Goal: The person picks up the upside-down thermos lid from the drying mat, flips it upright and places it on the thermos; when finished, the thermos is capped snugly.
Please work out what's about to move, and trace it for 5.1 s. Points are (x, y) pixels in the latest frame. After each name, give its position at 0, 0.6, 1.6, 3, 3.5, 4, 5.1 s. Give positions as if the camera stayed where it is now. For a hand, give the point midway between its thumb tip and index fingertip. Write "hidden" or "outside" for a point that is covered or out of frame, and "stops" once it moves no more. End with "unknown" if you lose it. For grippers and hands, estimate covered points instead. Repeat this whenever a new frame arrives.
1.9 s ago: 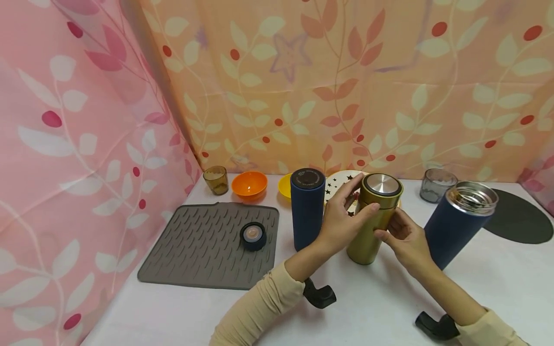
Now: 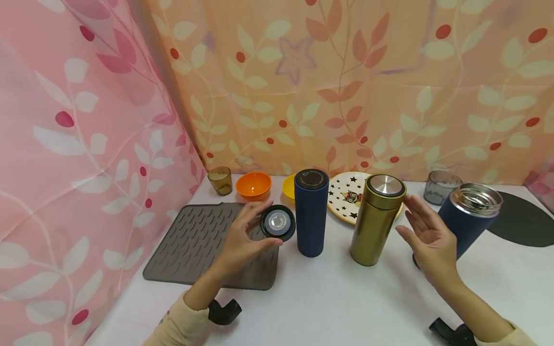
navy blue thermos lid with silver top: (277, 223) (352, 233) (364, 225) (493, 198) (485, 189) stops
left hand: (277, 222) (349, 235) (347, 225) (492, 195) (490, 186) (488, 187) (486, 190)
right hand: (406, 213) (367, 226) (376, 224) (467, 229) stops

